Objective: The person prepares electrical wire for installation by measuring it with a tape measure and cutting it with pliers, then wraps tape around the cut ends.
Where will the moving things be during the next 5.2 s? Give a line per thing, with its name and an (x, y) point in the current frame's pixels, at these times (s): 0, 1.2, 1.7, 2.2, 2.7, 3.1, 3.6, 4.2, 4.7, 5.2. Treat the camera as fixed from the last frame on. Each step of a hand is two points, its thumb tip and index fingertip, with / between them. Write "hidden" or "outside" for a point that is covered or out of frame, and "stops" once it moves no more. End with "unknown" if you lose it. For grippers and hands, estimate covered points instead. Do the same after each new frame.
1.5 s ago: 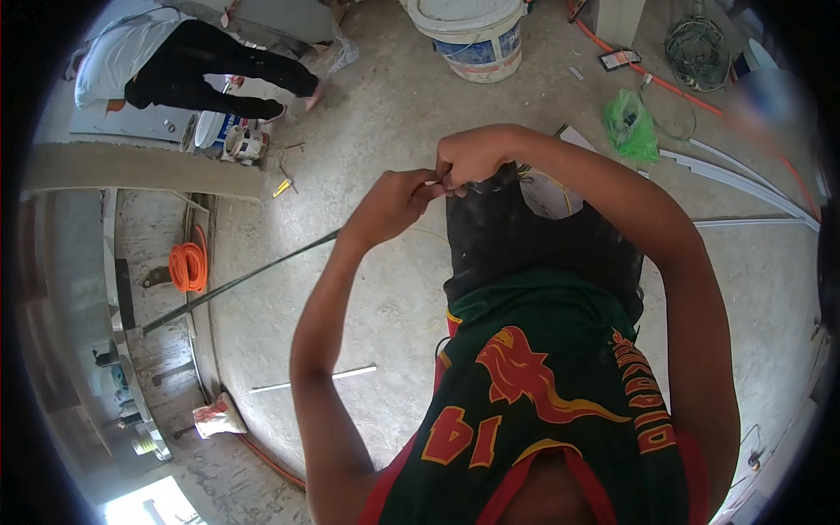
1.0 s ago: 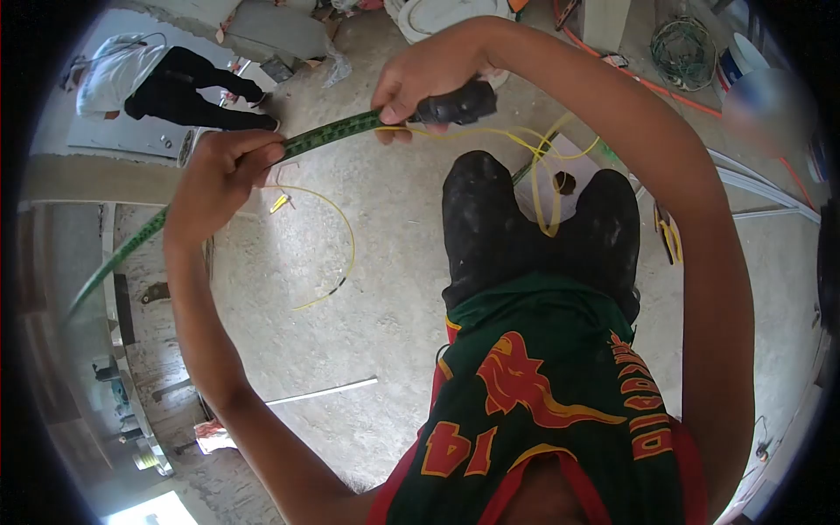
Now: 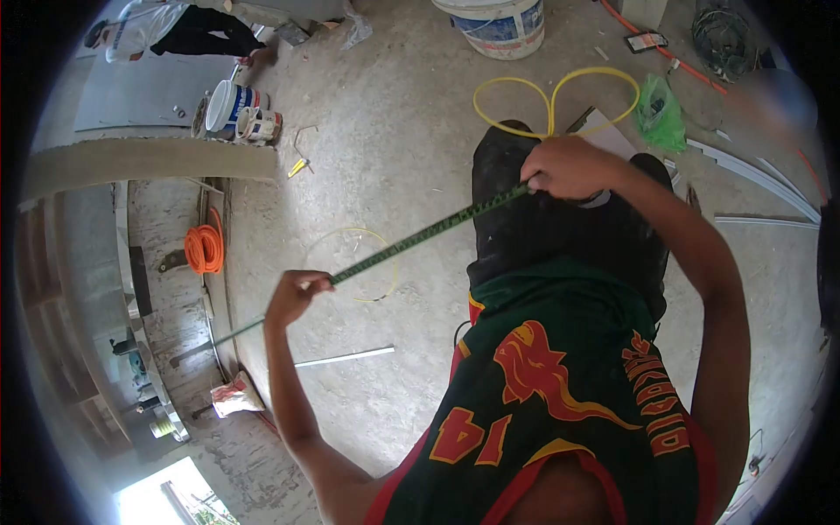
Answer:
tape measure with green blade: (585, 197) (512, 223) (546, 263) (604, 280) (694, 325) (666, 309) hidden hidden hidden hidden
yellow electrical wire: (545, 105) (534, 176) (468, 143) (449, 135) (447, 134) (478, 171) (529, 164) (535, 171) (385, 124) (376, 100)
left hand: (323, 285)/(328, 279) (504, 221)/(502, 224) (453, 183)/(453, 184) (435, 174)/(433, 174) (434, 163)/(435, 168) (443, 174)/(448, 172) (506, 212)/(505, 209) (437, 165)/(441, 159) (253, 187)/(256, 182) (196, 243)/(196, 237)
right hand: (539, 186)/(537, 182) (531, 226)/(516, 213) (562, 268)/(553, 254) (618, 287)/(620, 284) (690, 291)/(690, 290) (673, 282)/(688, 279) (682, 168)/(668, 181) (620, 257)/(624, 245) (625, 97)/(594, 66) (591, 142)/(576, 103)

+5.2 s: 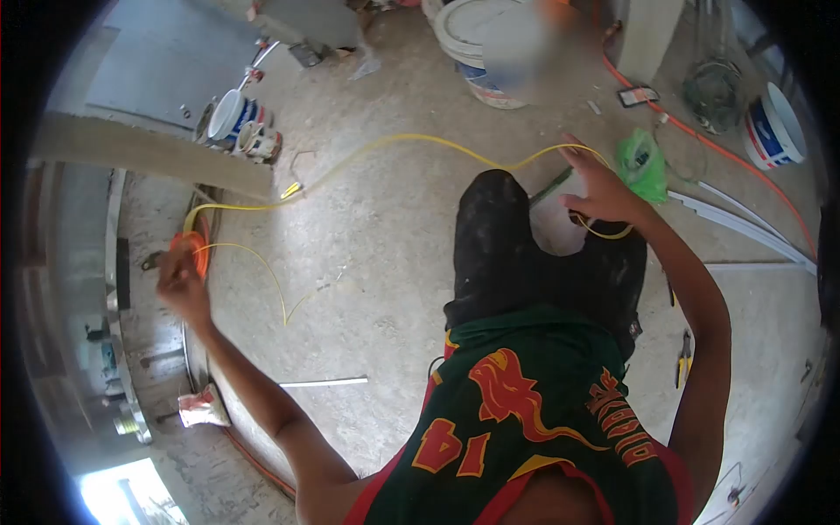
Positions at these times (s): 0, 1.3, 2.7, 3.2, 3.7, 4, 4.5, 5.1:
tape measure with green blade: hidden (655, 302) (473, 264) (460, 265) (474, 246) (541, 249) (529, 246) (548, 227)
yellow electrical wire: (381, 142) (475, 201) (455, 244) (426, 274) (399, 265) (425, 258) (338, 274) (338, 273)
left hand: (196, 247)/(197, 241) (444, 261)/(444, 268) (433, 274)/(434, 278) (433, 276)/(424, 272) (392, 280)/(385, 274) (319, 299)/(312, 292) (165, 347)/(164, 333) (129, 378)/(133, 366)
right hand: (571, 195)/(561, 158) (660, 293)/(654, 292) (462, 265)/(465, 257) (454, 267)/(458, 261) (469, 257)/(462, 246) (499, 253)/(491, 254) (493, 257)/(493, 265) (510, 243)/(514, 250)

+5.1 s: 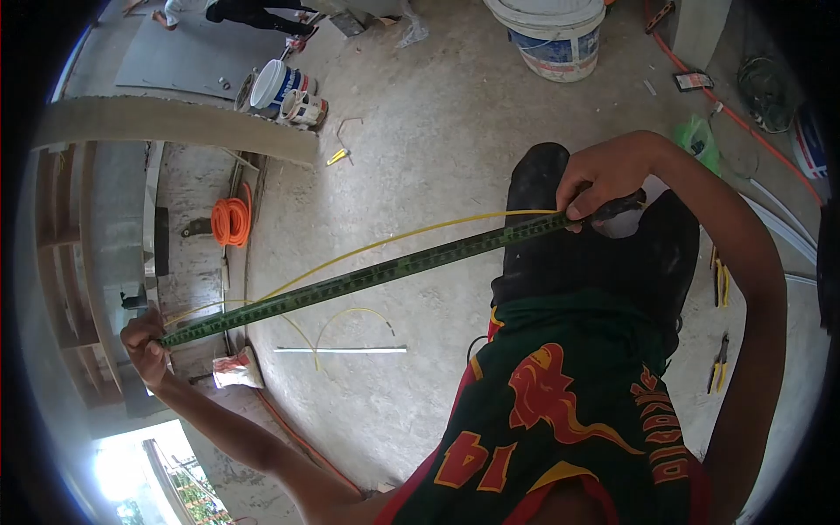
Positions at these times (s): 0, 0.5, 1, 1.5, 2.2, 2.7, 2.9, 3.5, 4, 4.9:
tape measure with green blade: (614, 206) (639, 206) (649, 196) (653, 196) (658, 210) (658, 224) (661, 225) (630, 228) (632, 228) (618, 234)
yellow electrical wire: (387, 240) (408, 238) (424, 227) (530, 216) (527, 233) (527, 247) (531, 250) (548, 238) (592, 224) (605, 228)
left hand: (155, 349)/(160, 335) (158, 339)/(165, 331) (178, 331)/(175, 322) (195, 331)/(197, 331) (243, 338)/(244, 337) (227, 343)/(228, 340) (250, 348)/(247, 341) (310, 358)/(301, 348) (573, 215)/(576, 213) (626, 209)/(631, 223)
right hand: (574, 220)/(576, 228) (607, 219)/(604, 224) (621, 198)/(620, 196) (632, 196)/(635, 196) (630, 213)/(637, 216) (637, 227)/(639, 230) (642, 227)/(644, 230) (651, 222)/(660, 220) (647, 228)/(647, 225) (630, 240)/(637, 227)

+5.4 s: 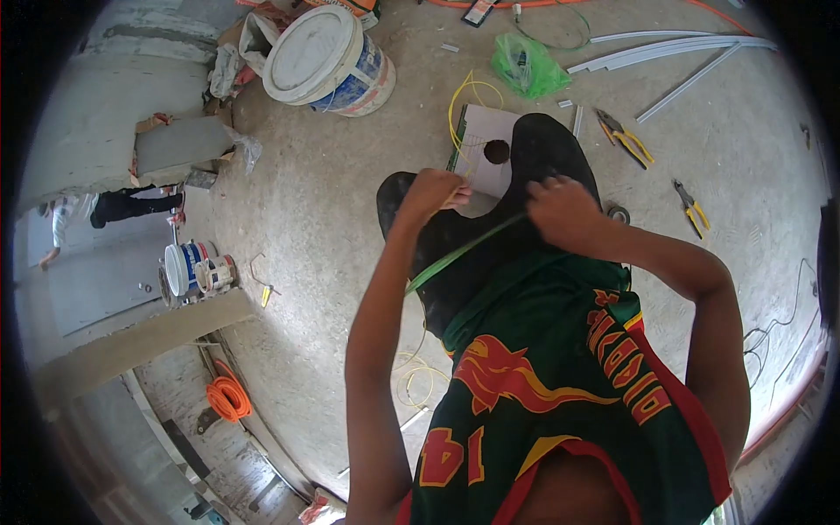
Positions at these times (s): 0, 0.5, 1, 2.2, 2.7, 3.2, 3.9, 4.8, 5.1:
tape measure with green blade: (528, 213) (646, 224) (708, 250) (631, 238) stops
yellow electrical wire: (457, 144) (401, 175) (406, 182) (461, 149) (460, 210) (461, 215) (473, 197) (484, 205) (407, 281)
small yellow-handled cutting pliers: (690, 209) (690, 209) (690, 209) (690, 209) (690, 209) (690, 209) (671, 206) (496, 258) (470, 289)
left hand: (460, 178)/(467, 186) (370, 187)/(375, 195) (377, 195)/(382, 204) (446, 248)/(449, 245) (439, 242)/(443, 250) (450, 238)/(455, 240) (467, 216)/(471, 219) (480, 230)/(478, 226) (476, 236)/(473, 231)
right hand: (543, 217)/(545, 211) (654, 223)/(660, 221) (689, 237)/(700, 233) (463, 245)/(458, 240) (659, 204)/(663, 199) (681, 227)/(696, 211) (666, 209)/(667, 210) (562, 269)/(546, 257) (542, 267)/(533, 254)

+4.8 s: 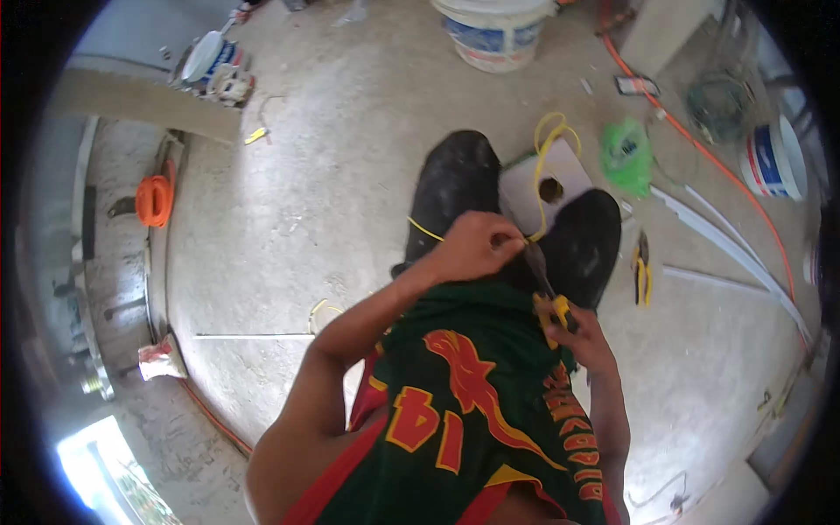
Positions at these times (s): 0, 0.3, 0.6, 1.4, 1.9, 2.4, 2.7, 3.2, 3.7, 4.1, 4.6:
yellow electrical wire: (538, 231) (418, 231) (413, 225) (490, 207) (514, 197) (425, 243) (501, 192) (461, 165) (488, 179) (477, 172) (385, 241)
small yellow-handled cutting pliers: (549, 291) (532, 290) (527, 290) (646, 316) (623, 324) stops
black electrical tape roll: (586, 317) (586, 317) (586, 317) (586, 317) (602, 293) (629, 247) (547, 214) (521, 222) (524, 224) (529, 223) (518, 207)
left hand: (519, 246)/(518, 242) (511, 248)/(509, 241) (527, 259)/(505, 244) (470, 233)/(503, 209) (497, 212)/(511, 215) (553, 240)/(541, 233) (537, 240)/(529, 195) (492, 221)/(495, 205) (496, 223)/(493, 213) (501, 214)/(501, 207) (511, 251)/(517, 226)
right hand: (548, 328)/(542, 308) (534, 314)/(533, 297) (524, 307)/(523, 304) (621, 322)/(631, 328) (612, 318)/(622, 319) (626, 266)/(629, 254) (555, 248)/(576, 231) (531, 256)/(543, 236) (536, 252)/(549, 234) (543, 253)/(556, 237) (516, 222)/(509, 218)

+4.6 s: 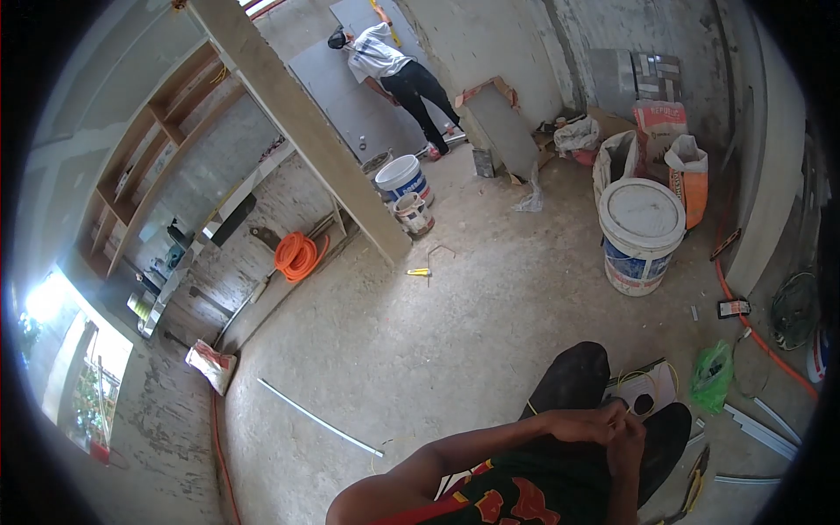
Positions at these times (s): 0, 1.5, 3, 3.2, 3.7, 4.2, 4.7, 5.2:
yellow electrical wire: (535, 409) (615, 397) (607, 404) (628, 402) (613, 397) (543, 400) (627, 410) (634, 399)
black electrical tape roll: (621, 411) (615, 411) (615, 422) (621, 413) (612, 412) (606, 409) (636, 430) (648, 422)
left hand: (612, 435)/(620, 421) (595, 410)/(603, 392) (604, 405)/(607, 383) (605, 407)/(614, 400) (608, 398)/(605, 397) (605, 397)/(606, 396) (624, 411)/(625, 412) (622, 399)/(620, 397)
right hand: (617, 420)/(613, 418) (619, 421)/(629, 413) (625, 379)/(636, 376) (627, 408)/(648, 399) (593, 421)/(606, 395) (595, 418)/(605, 401) (628, 447)/(638, 424) (638, 436)/(646, 419)

